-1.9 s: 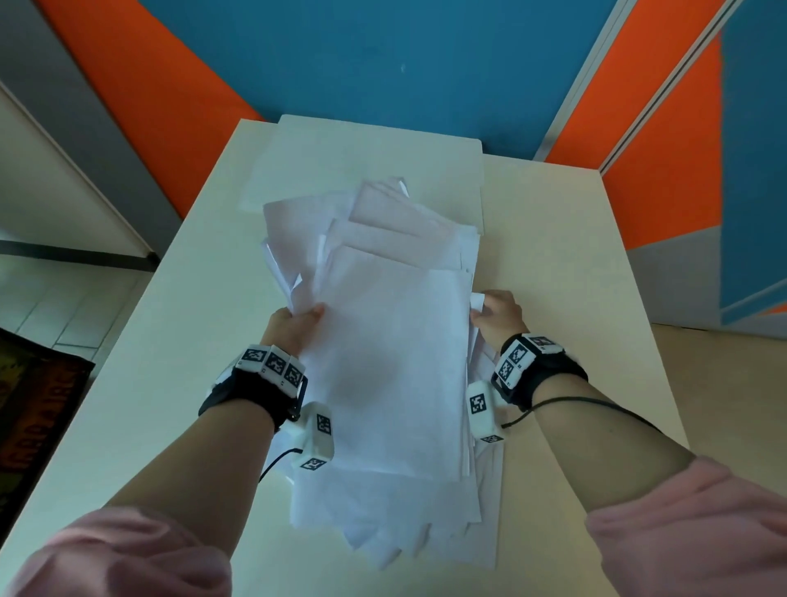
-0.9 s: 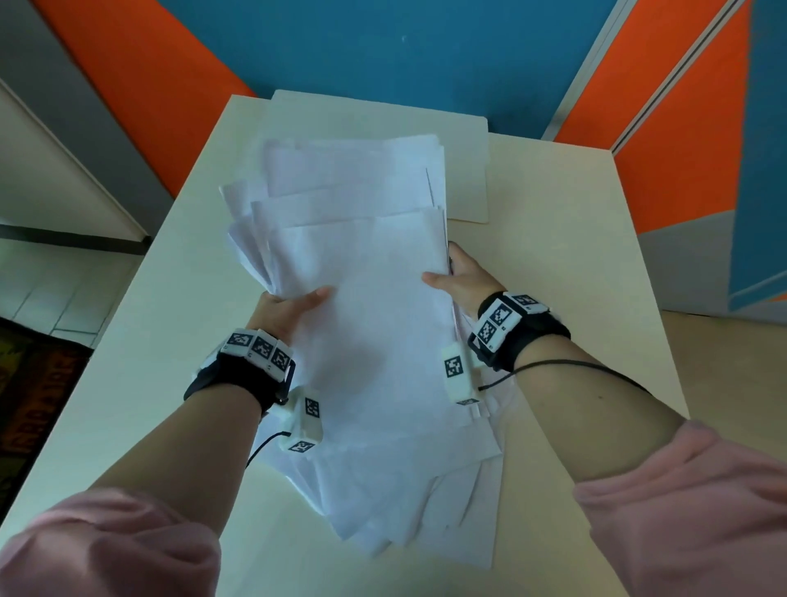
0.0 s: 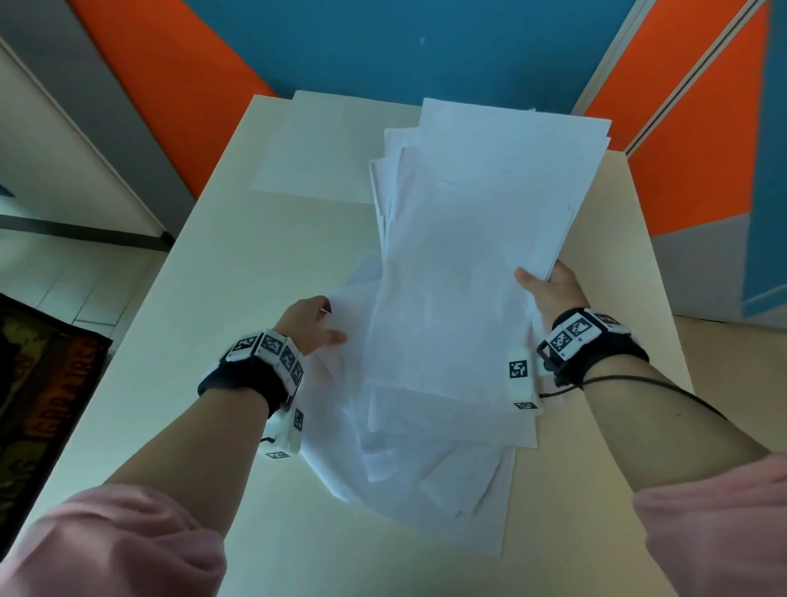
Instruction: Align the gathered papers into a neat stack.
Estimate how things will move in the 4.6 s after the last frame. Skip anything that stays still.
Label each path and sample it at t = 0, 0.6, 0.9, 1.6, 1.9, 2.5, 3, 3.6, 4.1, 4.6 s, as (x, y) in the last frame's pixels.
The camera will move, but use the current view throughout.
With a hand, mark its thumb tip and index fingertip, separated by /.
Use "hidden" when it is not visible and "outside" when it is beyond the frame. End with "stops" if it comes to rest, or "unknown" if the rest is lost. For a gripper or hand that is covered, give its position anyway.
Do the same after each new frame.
stack of white papers: (449, 314) (457, 324) (472, 310) (469, 324) (467, 343) (437, 369) (436, 375) (414, 373) (412, 359) (413, 358)
left hand: (344, 335)/(333, 314) (337, 347)/(323, 326) (299, 338)/(288, 321) (301, 353)/(291, 350) (326, 304)/(290, 295) (387, 291)/(365, 270) (383, 298)/(359, 292) (359, 310)/(340, 304) (352, 310)/(331, 306) (366, 312)/(354, 318)
right hand: (515, 270)/(513, 257) (536, 275)/(534, 269) (574, 263)/(574, 256) (580, 280)/(579, 272) (569, 318)/(572, 316) (518, 357)/(552, 358) (523, 352)/(551, 346) (531, 386)/(551, 411) (529, 347)/(526, 348) (538, 343)/(533, 351)

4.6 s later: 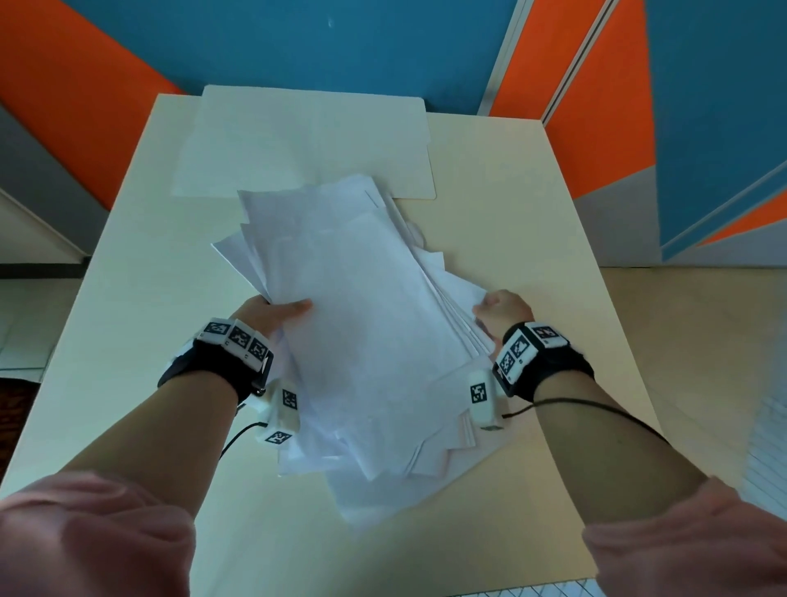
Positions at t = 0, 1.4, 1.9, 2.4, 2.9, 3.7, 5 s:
stack of white papers: (366, 345) (365, 346) (364, 359) (372, 357) (361, 334) (351, 298) (285, 317)
left hand: (312, 307)/(300, 315) (290, 297)/(284, 309) (291, 300)/(282, 311) (311, 317)/(289, 312) (303, 309)/(287, 314) (309, 289)/(301, 299) (237, 312)/(213, 326)
right hand: (483, 310)/(480, 319) (490, 311)/(484, 313) (461, 263)/(487, 242) (507, 329)/(509, 333) (471, 293)/(463, 305) (442, 285)/(451, 279) (568, 247)/(541, 255)

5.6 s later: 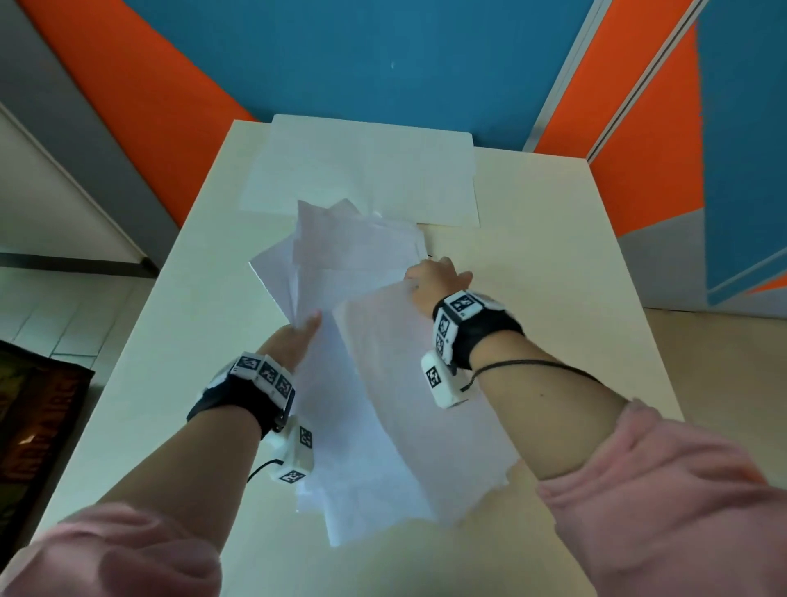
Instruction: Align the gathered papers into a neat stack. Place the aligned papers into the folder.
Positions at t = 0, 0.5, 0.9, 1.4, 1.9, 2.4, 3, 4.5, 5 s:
stack of white papers: (375, 369) (379, 372) (381, 323) (368, 223) (392, 188) (388, 202) (385, 212) (388, 238) (408, 258)
left hand: (318, 306)/(317, 342) (338, 345)/(316, 327) (328, 326)/(327, 315) (333, 255)/(327, 242) (362, 260)/(342, 243) (363, 268)/(340, 225) (361, 272)/(344, 241) (353, 279)/(346, 271) (353, 279)/(348, 267)
right hand: (425, 286)/(405, 294) (439, 302)/(475, 259) (448, 314)/(455, 294) (449, 238)/(480, 225) (459, 274)/(475, 255) (478, 264)/(502, 216) (459, 285)/(469, 250) (465, 61)/(468, 62) (533, 185)/(519, 190)

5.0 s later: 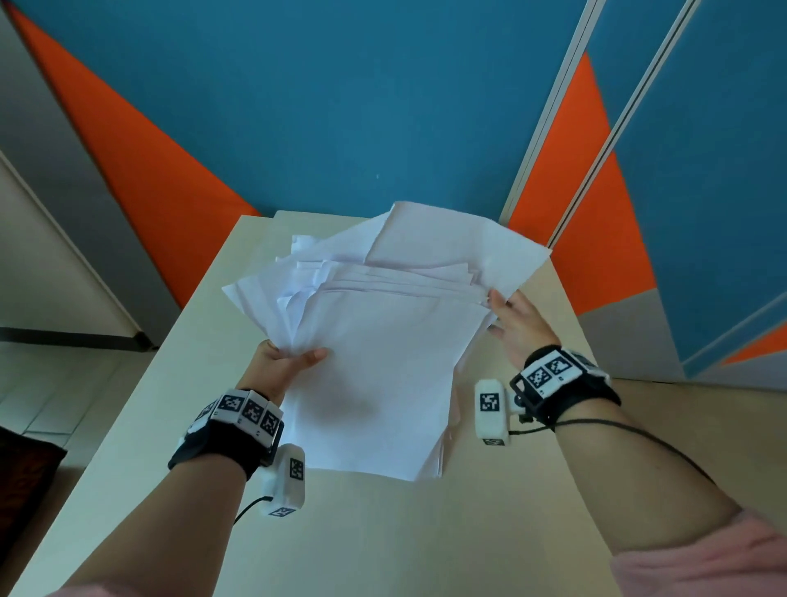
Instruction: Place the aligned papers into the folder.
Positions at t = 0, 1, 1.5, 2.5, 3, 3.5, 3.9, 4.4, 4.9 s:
stack of white papers: (381, 338) (365, 288) (362, 317) (387, 314) (387, 313) (381, 305) (339, 305) (287, 282) (397, 390)
left hand: (333, 357)/(330, 346) (301, 326)/(304, 309) (298, 351)/(305, 333) (343, 353)/(341, 307) (335, 347)/(335, 310) (339, 333)/(333, 321) (303, 316)/(298, 316) (265, 299)/(256, 301) (343, 353)/(347, 363)
right hand: (482, 280)/(474, 282) (442, 329)/(442, 305) (447, 340)/(434, 326) (423, 365)/(431, 329) (476, 333)/(460, 332) (544, 301)/(532, 294) (528, 310)/(523, 317) (473, 306)/(474, 317) (399, 307)/(395, 317)

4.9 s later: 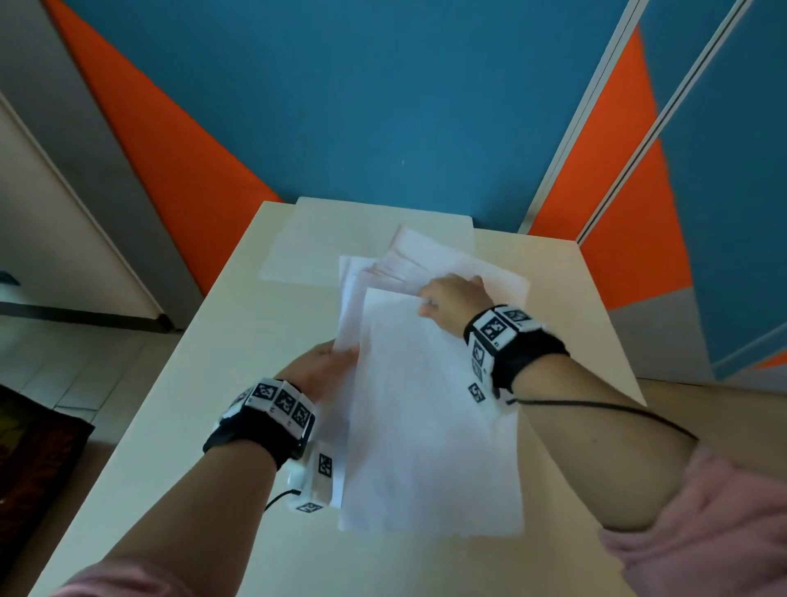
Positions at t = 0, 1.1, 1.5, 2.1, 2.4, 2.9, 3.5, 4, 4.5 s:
stack of white papers: (424, 388) (403, 350) (423, 285) (417, 293) (403, 270) (440, 341) (440, 368) (442, 357) (443, 350)
left hand: (370, 348)/(373, 357) (359, 361)/(352, 341) (382, 324)/(371, 292) (360, 290)/(354, 290) (349, 301)/(362, 302) (339, 313)/(321, 273) (367, 367)/(354, 332) (373, 362)/(370, 333) (376, 364)/(370, 321)
right hand: (428, 302)/(423, 312) (435, 351)/(443, 339) (448, 323)/(466, 296) (464, 337)/(476, 330) (502, 337)/(487, 309) (564, 372)/(539, 324) (515, 378)/(516, 345) (508, 373)/(522, 355) (508, 378)/(522, 342)

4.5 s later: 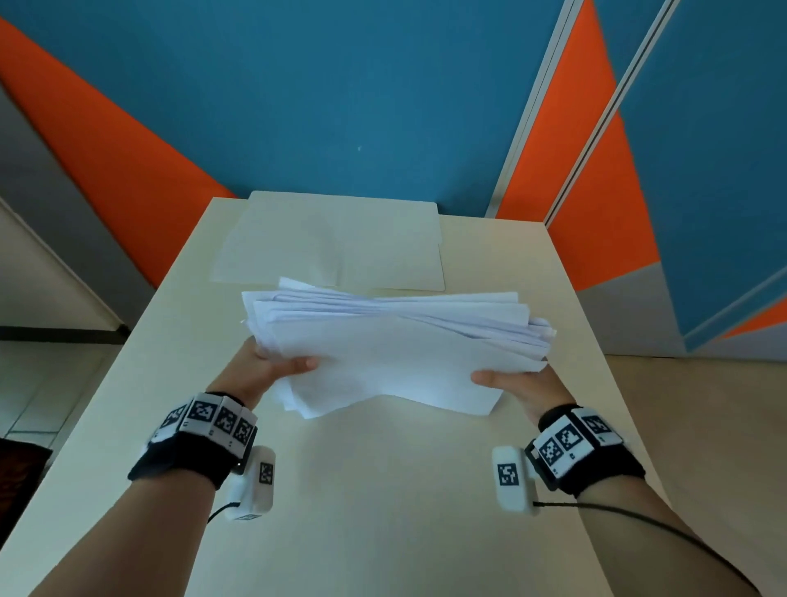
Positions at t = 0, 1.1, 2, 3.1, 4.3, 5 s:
left hand: (319, 369)/(317, 321) (367, 287)/(359, 292) (335, 342)/(321, 296) (293, 259)/(273, 233) (348, 313)/(336, 268) (366, 356)/(355, 303)
right hand: (467, 373)/(482, 332) (449, 313)/(448, 298) (446, 349)/(459, 312) (446, 334)/(454, 305) (505, 281)/(555, 237) (449, 355)/(470, 334)

